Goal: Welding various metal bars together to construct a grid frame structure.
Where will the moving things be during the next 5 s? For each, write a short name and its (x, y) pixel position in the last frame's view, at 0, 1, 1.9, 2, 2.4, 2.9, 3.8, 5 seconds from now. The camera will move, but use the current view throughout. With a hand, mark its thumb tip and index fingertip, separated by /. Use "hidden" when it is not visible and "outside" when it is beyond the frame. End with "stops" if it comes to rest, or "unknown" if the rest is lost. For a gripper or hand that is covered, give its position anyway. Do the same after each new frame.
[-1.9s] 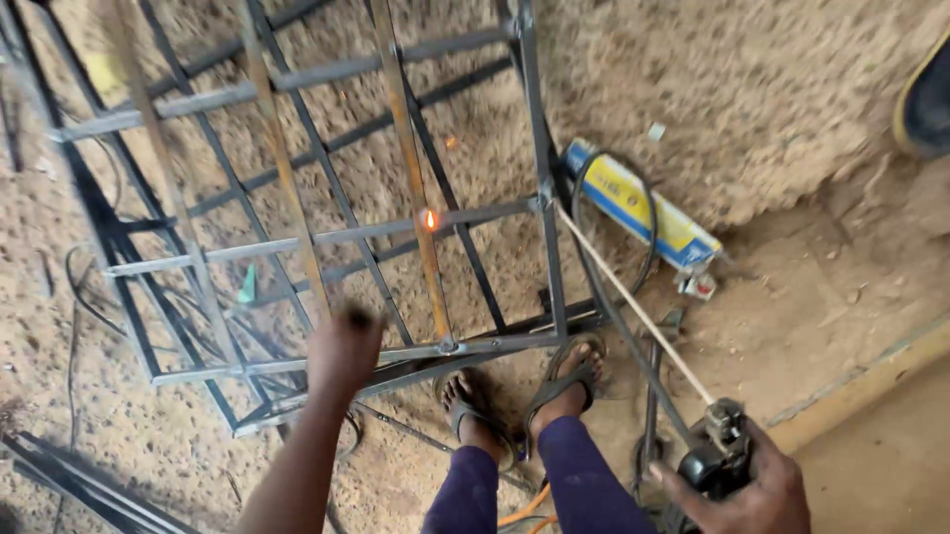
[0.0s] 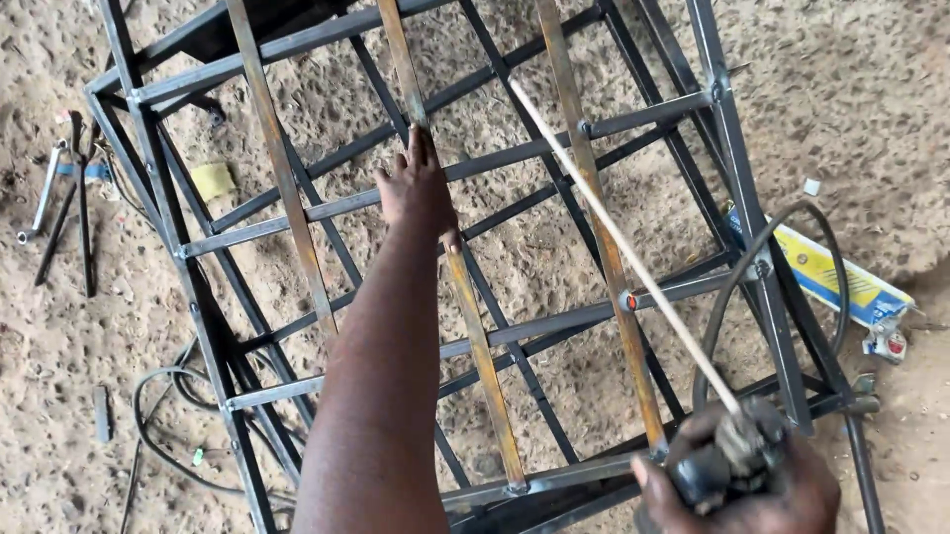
welding electrode holder with rod and cable: (735, 452) (499, 88) (503, 94) (502, 93) (501, 89) (501, 89) (500, 87) (580, 324)
left hand: (463, 252)/(426, 129) (440, 235)/(426, 160) (446, 231)/(421, 181) (447, 230)/(418, 161) (446, 239)/(417, 154) (450, 242)/(419, 158) (450, 241)/(415, 155) (450, 257)/(440, 277)
right hand: (651, 457)/(691, 426) (465, 123)/(491, 117) (470, 130)/(490, 121) (469, 131)/(487, 120) (468, 129)/(488, 124) (469, 131)/(489, 128) (466, 127)/(489, 121) (547, 358)/(567, 344)

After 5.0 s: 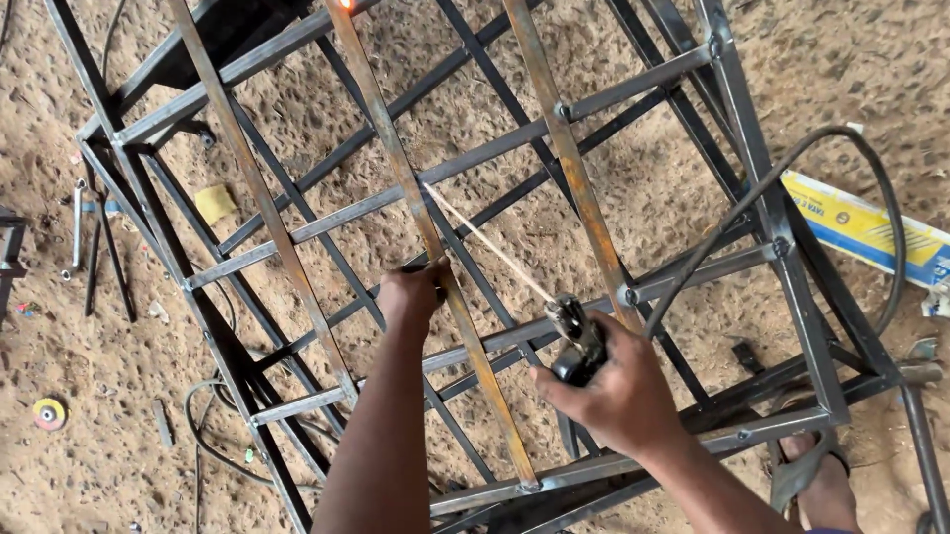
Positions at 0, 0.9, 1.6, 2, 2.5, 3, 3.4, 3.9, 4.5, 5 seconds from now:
welding electrode holder with rod and cable: (576, 340) (559, 325) (564, 323) (568, 319) (565, 317) (568, 313) (563, 314) (562, 312) (694, 528) (651, 530)
left hand: (445, 263)/(439, 282) (451, 266)/(443, 281) (446, 267)/(440, 281) (449, 269)/(442, 277) (450, 265)/(444, 283) (450, 265)/(440, 278) (449, 265)/(440, 279) (447, 263)/(439, 283) (452, 269)/(395, 265) (450, 262)/(393, 265)
right hand: (542, 381)/(563, 363) (521, 362)/(549, 354) (527, 360)/(554, 352) (532, 353)/(560, 347) (531, 356)/(553, 348) (535, 351)/(564, 346) (531, 354)/(561, 347) (528, 354)/(557, 345) outside/(664, 490) outside/(636, 521)

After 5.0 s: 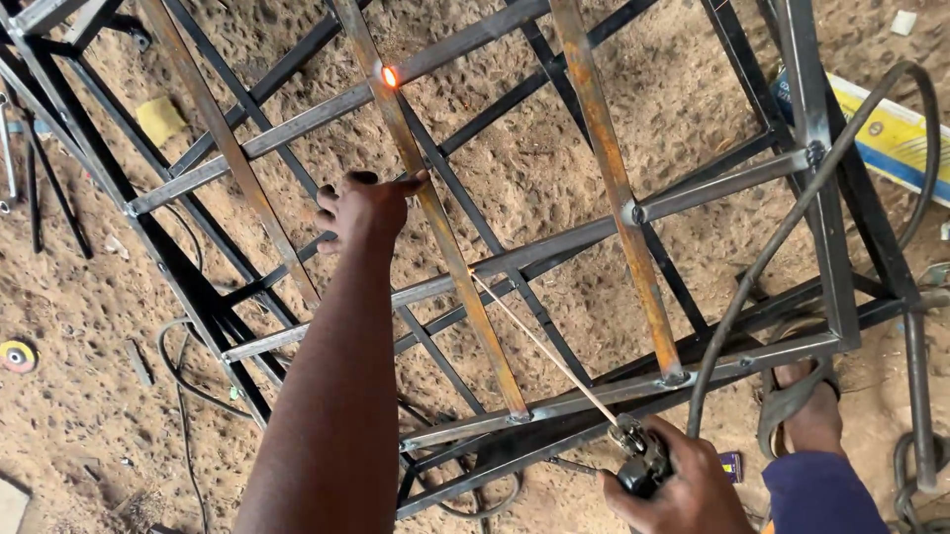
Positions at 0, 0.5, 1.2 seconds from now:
left hand: (427, 178)/(363, 184) (415, 187)/(343, 178) (407, 186)/(351, 180)
right hand: (610, 485)/(624, 447) (619, 484)/(607, 475) (606, 489)/(617, 452)

